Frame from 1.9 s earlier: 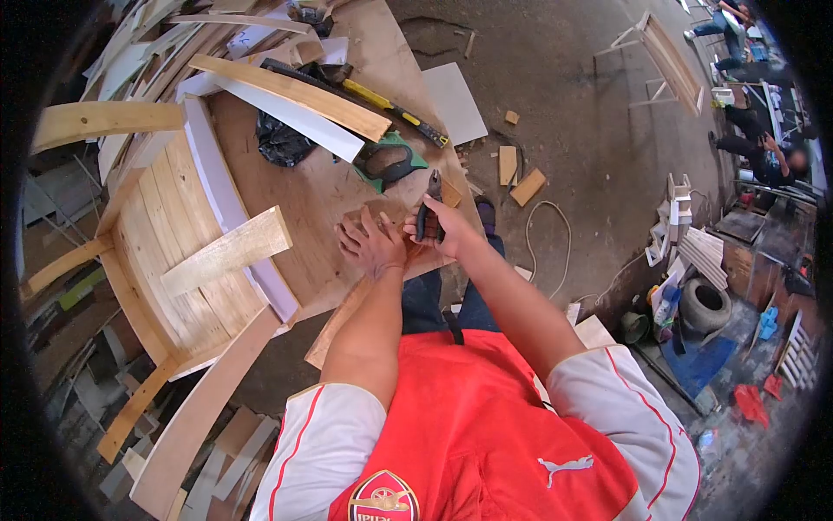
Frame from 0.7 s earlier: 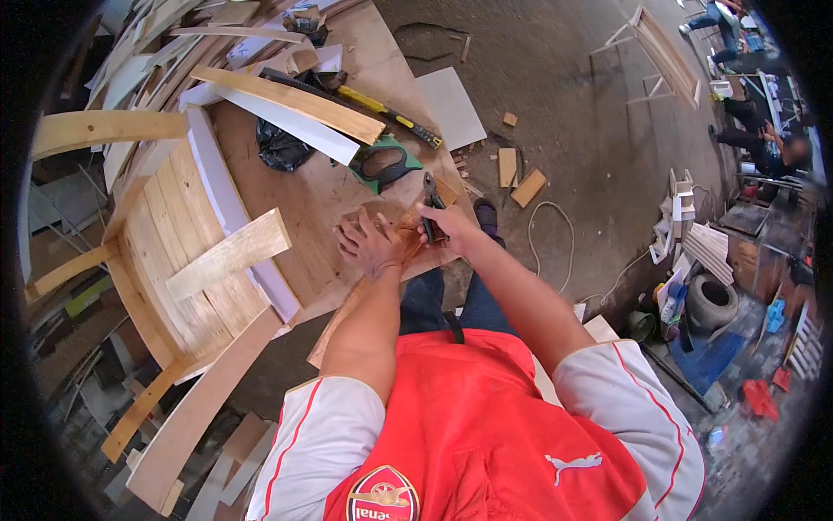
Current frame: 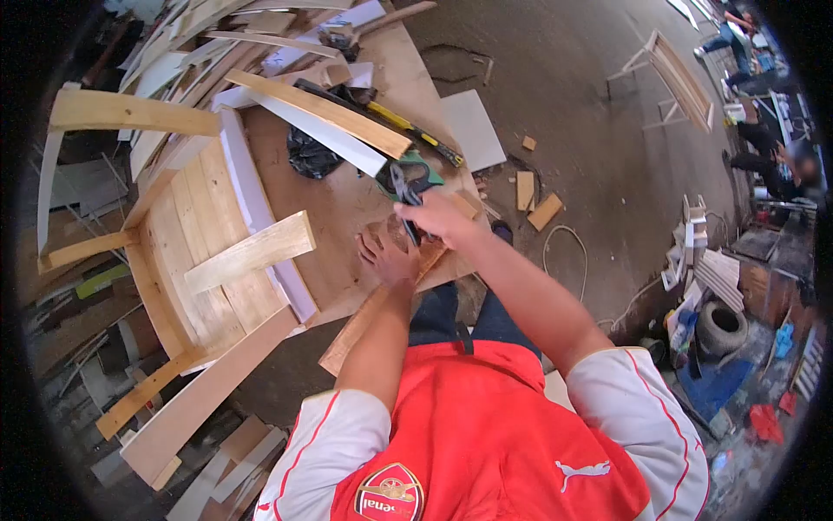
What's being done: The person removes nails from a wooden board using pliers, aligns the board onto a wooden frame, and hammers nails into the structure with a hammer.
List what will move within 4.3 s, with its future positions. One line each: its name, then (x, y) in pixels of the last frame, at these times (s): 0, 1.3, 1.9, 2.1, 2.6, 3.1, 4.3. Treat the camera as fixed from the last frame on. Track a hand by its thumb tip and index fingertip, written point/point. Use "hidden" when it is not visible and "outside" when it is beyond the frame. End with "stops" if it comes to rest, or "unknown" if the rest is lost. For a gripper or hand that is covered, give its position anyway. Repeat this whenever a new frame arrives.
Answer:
black pliers: (405, 201) (377, 215) stops
reddish-brown wooden board: (419, 262) (486, 330) (633, 403) (624, 428) (550, 500) outside (347, 413)
left hand: (408, 234)/(381, 221) (463, 330)/(436, 298) (545, 376)/(536, 355) (542, 387)/(528, 378) (485, 436)/(469, 423) (389, 471)/(390, 456) (326, 367)/(349, 343)
right hand: (396, 211)/(406, 220) (530, 229)/(554, 205) (672, 317)/(657, 306) (671, 328)/(659, 328) (634, 394)/(617, 394) (468, 476)/(462, 460) (401, 370)/(406, 357)

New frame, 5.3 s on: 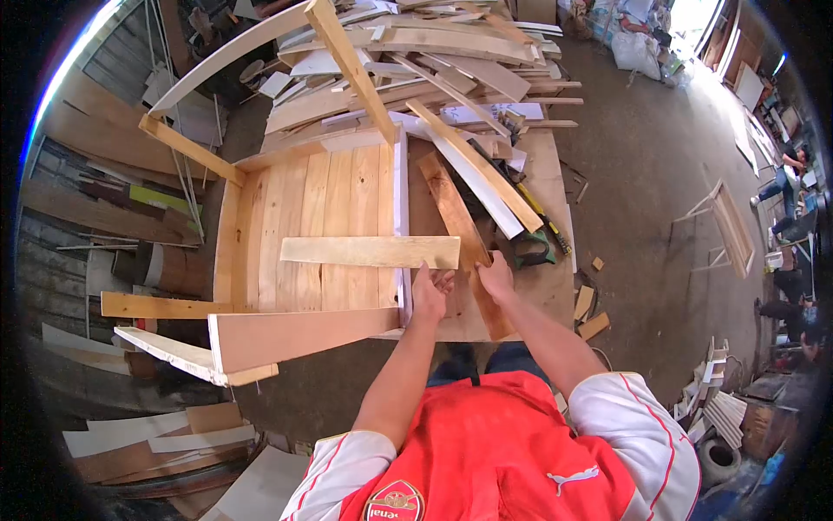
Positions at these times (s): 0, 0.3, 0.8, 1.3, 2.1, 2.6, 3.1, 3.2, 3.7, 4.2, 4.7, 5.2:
reddish-brown wooden board: (466, 237) (452, 228) (464, 314) stops
wide pale wooden board: (371, 251) (369, 258) (384, 250) (366, 208) (406, 354) (327, 265) (293, 196) (284, 189) (272, 207) (220, 252) (212, 259) (201, 277)
wooden frame with curved rails: (319, 228) (319, 228) (319, 228) (319, 228) (319, 228) (319, 228) (209, 336) (211, 332) (200, 355) (199, 342) stops
left hand: (422, 262)/(435, 263) (421, 265)/(427, 267) (434, 284)/(432, 278) (456, 339)/(445, 346) (373, 432)/(349, 412) (354, 448)/(299, 431) (319, 383)/(257, 362) (312, 379)/(256, 356) (284, 385)/(226, 374) (267, 370)/(216, 369) (260, 367)/(215, 369) (257, 365)/(216, 368)
right hand: (479, 263)/(489, 257) (464, 255)/(469, 244) (471, 234)/(469, 240) (394, 307)/(404, 236) (396, 327)/(473, 275) (317, 213)/(313, 191) (268, 149)/(282, 114) (261, 149)/(280, 112) (258, 144)/(274, 121) (245, 143)/(264, 113) stops

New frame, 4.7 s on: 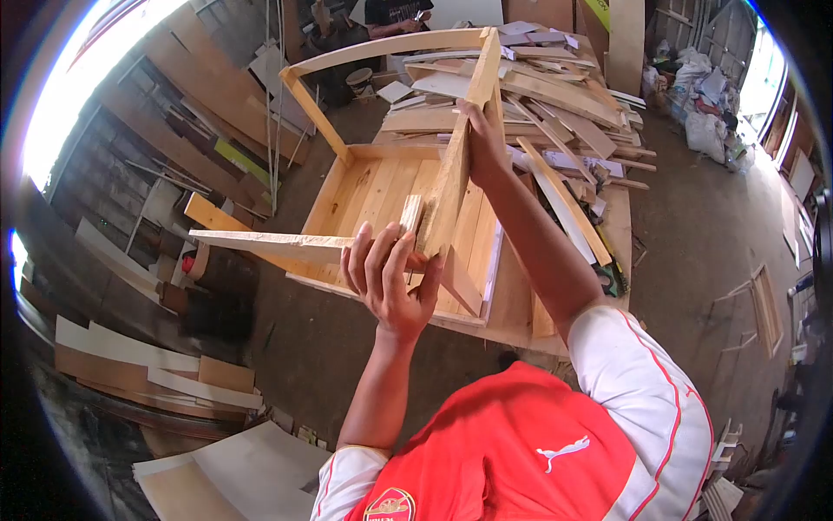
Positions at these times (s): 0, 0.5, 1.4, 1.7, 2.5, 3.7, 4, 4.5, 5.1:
wide pale wooden board: (461, 150) (454, 155) (452, 155) (501, 192) (519, 231) (531, 270) stops
narrow yellowish wooden slat: (568, 198) (568, 198) (568, 198) (568, 198) (568, 198) (542, 132) (506, 145) (466, 135) (460, 142)
wooden frame with curved rails: (391, 211) (391, 212) (391, 212) (403, 216) (416, 214) (408, 211) (412, 213) (394, 209) (389, 213)
right hand: (463, 104)/(466, 97) (460, 102)/(468, 96) (464, 104)/(469, 96) (499, 166)/(499, 156) (495, 258)/(518, 241) (548, 229)/(552, 218) (501, 203)/(516, 176) (435, 185)/(458, 154) (425, 190)/(454, 160)

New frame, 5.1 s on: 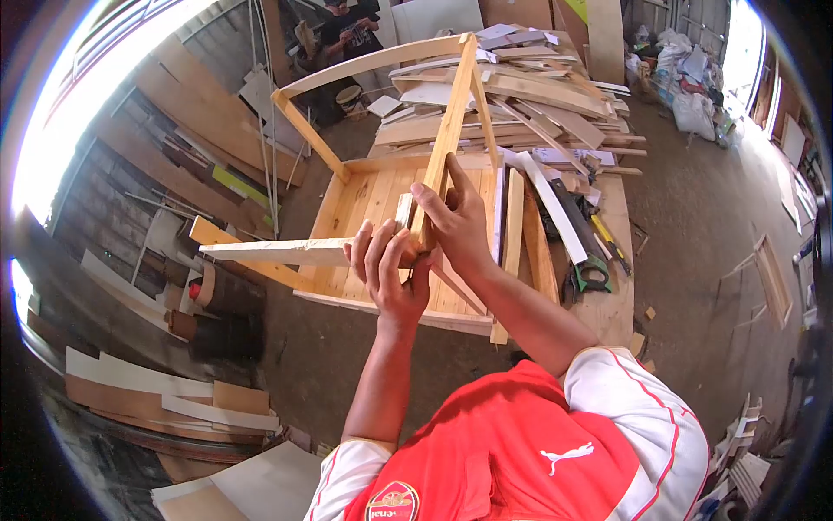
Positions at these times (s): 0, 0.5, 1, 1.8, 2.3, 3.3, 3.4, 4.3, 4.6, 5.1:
narrow yellowish wooden slat: (446, 141) (451, 134) (449, 137) (497, 167) (552, 219) (537, 253) stops
wooden frame with curved rails: (388, 219) (384, 215) (386, 213) (395, 223) (398, 229) stops
left hand: (431, 252)/(404, 231) (434, 251)/(403, 233) (430, 253)/(406, 232) (433, 262)/(402, 235) (413, 266)/(377, 240) (306, 344)/(280, 331) (285, 351)/(266, 340) (295, 322)/(300, 323) (314, 322)/(322, 326) (319, 318)/(329, 322)
right hand: (417, 187)/(443, 159) (417, 191)/(447, 163) (418, 192)/(449, 163) (490, 205)/(498, 184) (539, 274)/(556, 255) (471, 317)/(477, 306) (464, 319)/(479, 301) (370, 315)/(378, 300) (394, 322)/(402, 310) (417, 343)/(429, 337)

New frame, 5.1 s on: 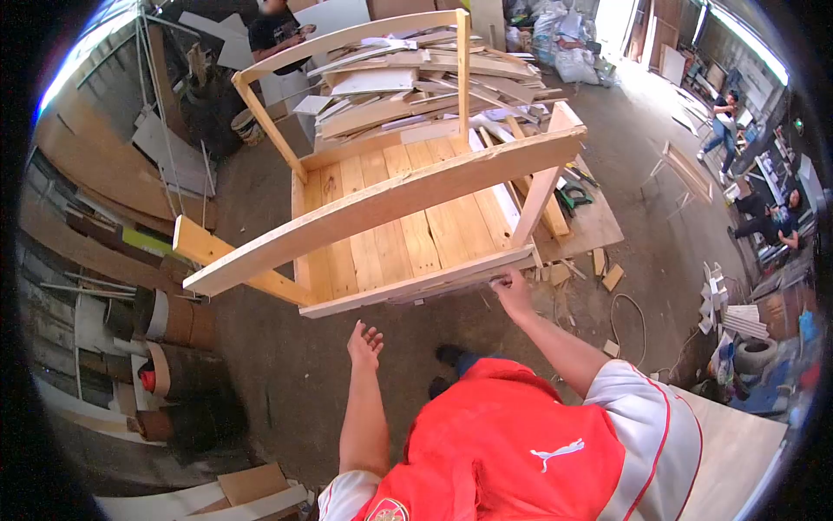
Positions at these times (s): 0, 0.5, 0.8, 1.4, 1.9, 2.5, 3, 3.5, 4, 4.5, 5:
wooden frame with curved rails: (404, 208) (404, 208) (404, 208) (377, 215) (372, 207) (380, 206) stops
left hand: (358, 321)/(365, 325) (331, 316)/(338, 318) (250, 320)/(254, 314) (190, 293)/(194, 281) (184, 275)/(190, 263) (151, 263)/(169, 226) (158, 241)/(191, 230) (165, 233)/(190, 230) (166, 251)/(189, 233) (183, 258)/(189, 232) (185, 257)/(187, 232)
right hand: (495, 284)/(501, 274) (498, 272)/(505, 260) (487, 259)/(489, 248) (386, 262)/(384, 252) (192, 286)/(180, 267) (186, 265)/(186, 245) (184, 262)/(186, 242) stops

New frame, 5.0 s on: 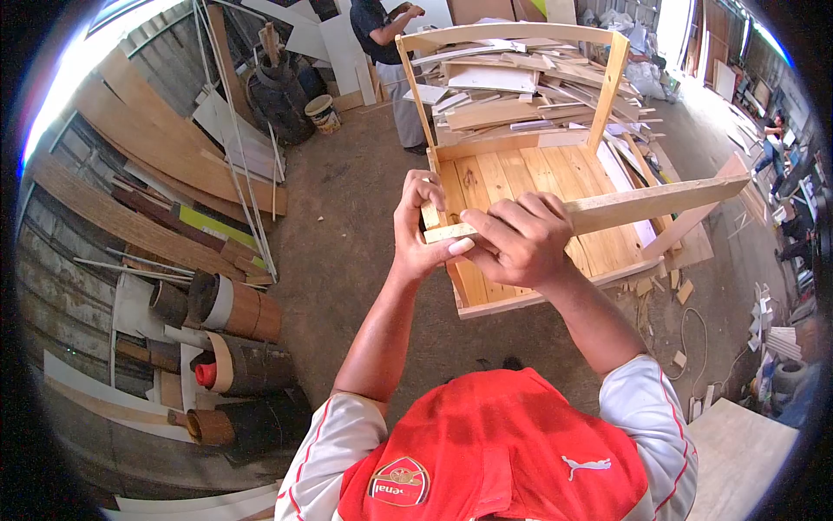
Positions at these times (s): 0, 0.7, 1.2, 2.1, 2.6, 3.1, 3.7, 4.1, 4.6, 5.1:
narrow yellowish wooden slat: (666, 201) (666, 201) (666, 201) (666, 201) (666, 201) (666, 201) (666, 201) (666, 201) (658, 178) (658, 183)
wooden frame with curved rails: (540, 202) (545, 198) (547, 198) (570, 201) (590, 214) (536, 214) stops
left hand: (466, 243)/(437, 208) (465, 232)/(438, 212) (454, 230)/(445, 210) (408, 204)/(451, 201) (392, 254)/(390, 210) (596, 312)/(596, 292) (716, 253)/(711, 244) (710, 215)/(701, 211) (677, 221)/(665, 209) (680, 217)/(665, 212)
right hand: (461, 245)/(473, 219) (464, 241)/(473, 216) (456, 248)/(478, 215) (468, 247)/(480, 212) (493, 262)/(500, 228) (610, 308)/(619, 290) (717, 258)/(722, 249) (720, 218)/(721, 208) (686, 201)/(688, 192) (686, 203)/(687, 201)

